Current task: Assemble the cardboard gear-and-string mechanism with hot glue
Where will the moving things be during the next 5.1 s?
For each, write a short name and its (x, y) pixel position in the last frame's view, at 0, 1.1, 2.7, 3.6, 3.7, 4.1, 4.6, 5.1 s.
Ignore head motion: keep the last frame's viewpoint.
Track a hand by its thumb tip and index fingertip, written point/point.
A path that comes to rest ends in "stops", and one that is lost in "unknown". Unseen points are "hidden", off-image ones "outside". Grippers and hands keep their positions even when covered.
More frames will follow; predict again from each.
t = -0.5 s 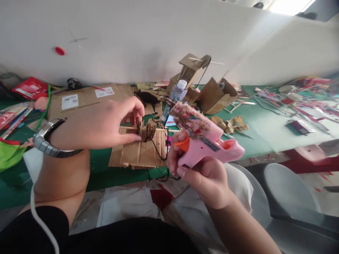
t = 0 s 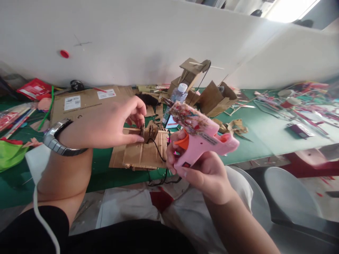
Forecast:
pink hot glue gun: (200, 134) (198, 123) (183, 121) (168, 118) (168, 118) (166, 118) (162, 118) (162, 117)
right hand: (175, 165)/(173, 145) (167, 133)/(165, 127) (161, 134)/(161, 113) (156, 136)/(153, 122) (156, 137)/(154, 123) (155, 137)/(152, 122) (155, 136)/(148, 114) (155, 136)/(148, 115)

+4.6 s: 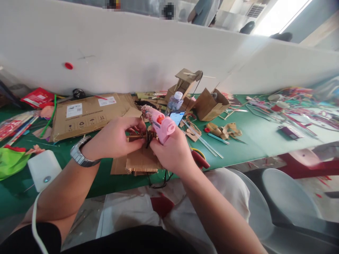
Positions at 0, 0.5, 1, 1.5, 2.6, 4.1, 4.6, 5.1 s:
pink hot glue gun: (160, 123) (160, 123) (160, 124) (161, 123) (163, 123) (165, 122) (171, 125) (201, 144)
right hand: (154, 141)/(148, 121) (154, 140)/(148, 121) (154, 141)/(147, 122) (153, 140)/(148, 123) (154, 140)/(153, 132) (153, 139)/(148, 124) (154, 137)/(152, 131) (174, 152)/(173, 148)

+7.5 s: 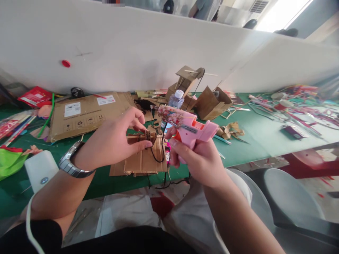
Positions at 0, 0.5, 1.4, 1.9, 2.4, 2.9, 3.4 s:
pink hot glue gun: (186, 126) (180, 126) (178, 127) (180, 127) (182, 135) (187, 134) (195, 140)
left hand: (152, 143)/(142, 125) (151, 142)/(143, 120) (153, 143)/(147, 117) (153, 143)/(139, 120) (154, 142)/(139, 122) stops
right hand: (168, 139)/(170, 138) (164, 139)/(166, 138) (162, 139)/(165, 139) (165, 140)/(167, 138) (167, 147)/(166, 147) (171, 146)/(171, 147) (176, 152)/(175, 151)

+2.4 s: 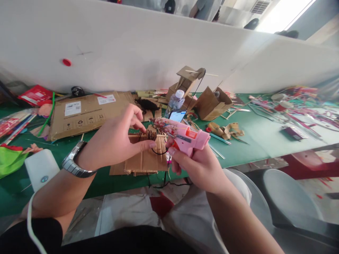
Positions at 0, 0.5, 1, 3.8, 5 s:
pink hot glue gun: (183, 135) (188, 134) (196, 140) (260, 112) (271, 119)
cardboard gear-and-string mechanism: (145, 153) (145, 154) (145, 153) (122, 148) (122, 148)
left hand: (155, 141)/(140, 122) (156, 144)/(141, 123) (156, 142)/(140, 123) (120, 139)/(118, 120) (154, 148)/(140, 137)
right hand: (168, 147)/(167, 146) (171, 146)/(172, 147) (176, 151)/(176, 150) (239, 117)/(244, 116) (248, 123)/(250, 123)

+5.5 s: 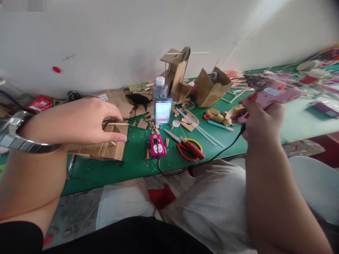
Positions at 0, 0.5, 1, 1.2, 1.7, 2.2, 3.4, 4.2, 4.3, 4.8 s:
pink hot glue gun: (270, 94) (264, 97) (258, 98) (255, 97) (257, 99) (274, 98) (333, 106) (295, 99) (290, 100) (279, 101)
left hand: (123, 137)/(123, 122) (136, 124)/(136, 98) (131, 89)/(129, 63) (125, 61)/(124, 51) (138, 71)/(141, 62) (227, 107)/(204, 108) (266, 72)/(236, 96) (248, 81)/(229, 97) (233, 91)/(226, 100) (206, 115)/(211, 115)
right hand: (240, 102)/(245, 103) (235, 105)/(241, 104) (232, 106)/(237, 105) (227, 105)/(233, 106) (228, 104)/(234, 105) (242, 105)/(247, 104) (290, 101)/(290, 106) (264, 99)/(265, 104) (260, 101)/(262, 104) (253, 105)/(254, 107)

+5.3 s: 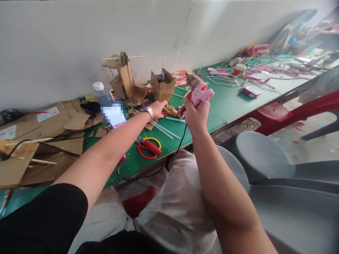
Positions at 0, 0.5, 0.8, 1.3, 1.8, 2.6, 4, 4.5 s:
pink hot glue gun: (199, 90) (201, 89) (184, 98) (116, 128) (110, 120) (162, 98) (95, 141) (82, 155)
small red bottle cap: (165, 114) (163, 111) (143, 126) (95, 170) (106, 149) (141, 133) hidden hidden
left hand: (161, 117)/(167, 109) (161, 114)/(166, 106) (142, 130)/(144, 118) (94, 175)/(87, 164) (106, 153)/(95, 140) (137, 135)/(139, 116) (89, 148)/(106, 143) (67, 153)/(94, 156)
right hand: (182, 95)/(184, 98) (182, 92)/(184, 97) (160, 106)/(166, 108) (98, 145)/(110, 140) (94, 143)/(106, 134) (145, 107)/(153, 108) (100, 154)/(103, 141) (105, 138)/(105, 130)

